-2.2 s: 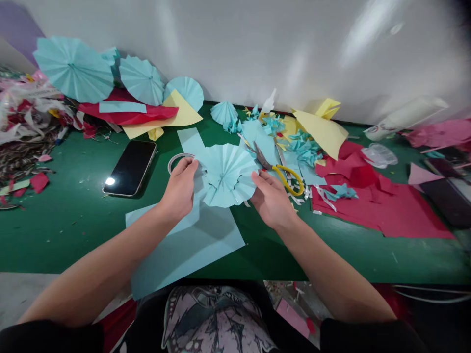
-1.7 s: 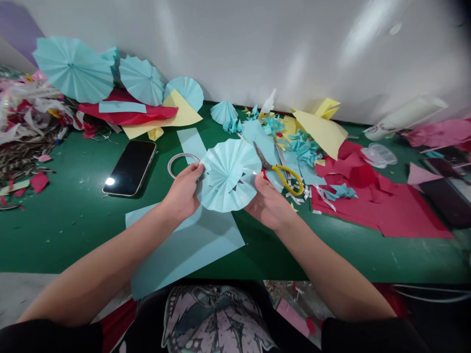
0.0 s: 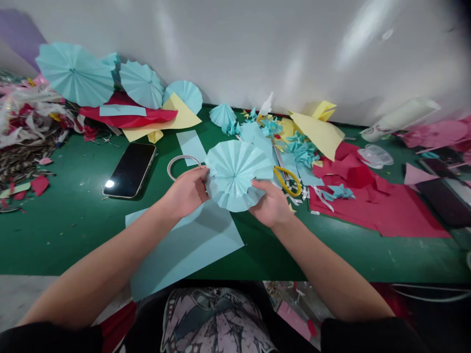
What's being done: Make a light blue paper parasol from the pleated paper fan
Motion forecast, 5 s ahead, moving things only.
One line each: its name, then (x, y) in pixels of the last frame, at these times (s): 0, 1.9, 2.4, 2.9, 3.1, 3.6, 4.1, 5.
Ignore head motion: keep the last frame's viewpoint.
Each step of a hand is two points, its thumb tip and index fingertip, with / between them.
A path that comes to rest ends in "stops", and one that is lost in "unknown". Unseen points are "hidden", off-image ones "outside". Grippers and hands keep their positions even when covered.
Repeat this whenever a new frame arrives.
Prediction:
large light blue pleated paper canopy: (236, 176) (230, 191) (226, 199) (229, 199) (230, 200) (233, 196) (234, 193) (236, 192)
left hand: (210, 169)/(209, 172) (216, 168)/(221, 171) (209, 178)/(215, 172) (226, 185)/(233, 168) (235, 208)/(239, 166) (235, 218)/(237, 166) (238, 214)/(234, 164) (243, 217)/(236, 160)
right hand: (250, 180)/(250, 177) (244, 190)/(243, 184) (240, 195)/(237, 189) (235, 193)/(235, 184) (234, 194)/(235, 185) (240, 187)/(237, 182) (250, 173)/(230, 178) (251, 171)/(228, 179)

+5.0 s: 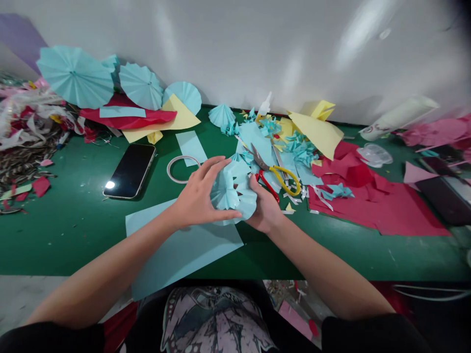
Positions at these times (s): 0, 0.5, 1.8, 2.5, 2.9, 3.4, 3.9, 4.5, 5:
large light blue pleated paper canopy: (234, 191) (236, 191) (232, 212) (224, 211) stops
small light blue pleated paper fan: (243, 157) (243, 157) (243, 157) (231, 157) (237, 136) (236, 126) (237, 127) (231, 126) (228, 128)
left hand: (241, 216)/(234, 160) (241, 212)/(230, 160) (235, 226)/(233, 186) (227, 166)/(220, 157) (234, 141)/(231, 138) (212, 129)/(216, 122) (205, 125)/(220, 133) (212, 130)/(221, 121) (208, 133)/(223, 116)
right hand: (249, 171)/(227, 179) (244, 180)/(228, 185) (252, 167)/(251, 163) (237, 158)/(227, 154) (244, 138)/(234, 135) (256, 134)/(242, 143) (243, 147)/(239, 115) (257, 143)/(238, 126) (249, 137)/(245, 128)

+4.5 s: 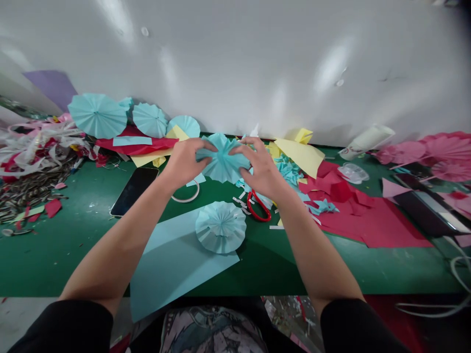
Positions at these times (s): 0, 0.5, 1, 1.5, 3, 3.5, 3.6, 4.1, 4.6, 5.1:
large light blue pleated paper canopy: (221, 227) (221, 227) (221, 227) (211, 233) (209, 204) (210, 205) (211, 205) (216, 207) (213, 211) (213, 211)
small light blue pleated paper fan: (224, 158) (222, 159) (204, 189) (199, 190) hidden hidden hidden hidden hidden hidden
left hand: (209, 158)/(216, 151) (206, 161)/(218, 148) (189, 186)/(201, 176) (185, 187)/(198, 180) unknown
right hand: (245, 168)/(230, 156) (239, 163)/(236, 156) (238, 201)/(229, 197) (231, 208)/(220, 206) (225, 190)/(222, 192) (215, 203)/(221, 189) (216, 202)/(222, 189) (222, 198)/(226, 190) (226, 194)/(227, 186) (227, 194)/(227, 187)

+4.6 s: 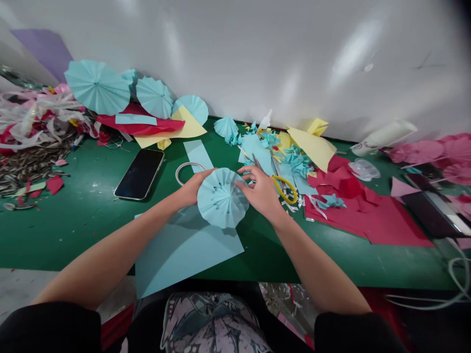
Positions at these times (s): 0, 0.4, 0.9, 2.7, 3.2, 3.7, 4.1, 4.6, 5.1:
large light blue pleated paper canopy: (223, 198) (223, 198) (224, 198) (224, 196) (226, 187) (230, 181) (233, 184) (222, 198) (220, 202)
right hand: (236, 182)/(237, 174) (236, 182)/(236, 175) (235, 182)/(237, 175) (241, 176)/(241, 177) (244, 174)/(239, 176) (246, 173)/(244, 175) (244, 175)/(244, 174) (234, 182)/(237, 182) (232, 188)/(231, 187)

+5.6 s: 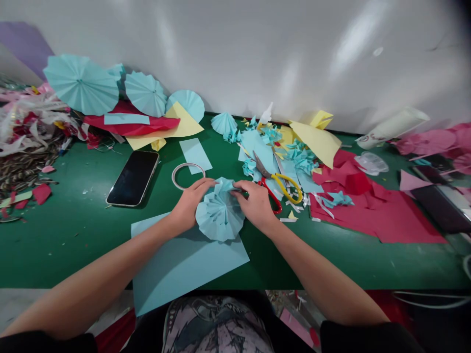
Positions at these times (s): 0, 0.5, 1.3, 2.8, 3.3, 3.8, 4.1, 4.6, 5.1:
large light blue pleated paper canopy: (220, 211) (220, 211) (222, 209) (226, 208) (226, 208) (226, 211) (225, 212) (224, 218) (224, 221)
right hand: (233, 191)/(230, 192) (234, 191)/(232, 186) (234, 188)/(239, 185) (238, 185)/(242, 185) (236, 185)/(246, 189) (232, 190)/(245, 195) (233, 192)/(240, 195) (231, 197)/(235, 198) (231, 196)/(233, 198)

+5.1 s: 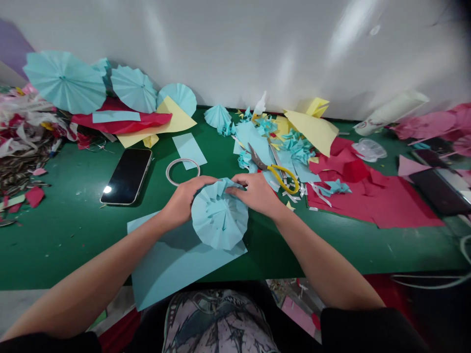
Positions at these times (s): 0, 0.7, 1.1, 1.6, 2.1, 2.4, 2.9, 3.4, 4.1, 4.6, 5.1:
large light blue pleated paper canopy: (219, 215) (219, 218) (220, 208) (219, 218) (219, 224) (221, 235) (223, 242) (225, 213) (214, 187) (215, 187) (208, 174)
left hand: (213, 197)/(221, 184) (212, 198)/(222, 187) (207, 187)/(214, 181) (208, 189)/(218, 184) (210, 187)/(212, 192) (213, 200)/(214, 200) (213, 198)/(215, 203) (212, 198)/(215, 195) (200, 193)/(190, 193) (202, 193)/(194, 193) (193, 181)/(186, 182)
right hand: (225, 189)/(227, 191) (224, 192)/(228, 194) (228, 182)/(233, 188) (225, 189)/(228, 189) (224, 193)/(227, 193) (222, 201)/(225, 201) (223, 211)/(218, 197) (238, 178)/(239, 165) (240, 190)/(232, 194) (238, 194)/(233, 202) (233, 189)/(244, 170)

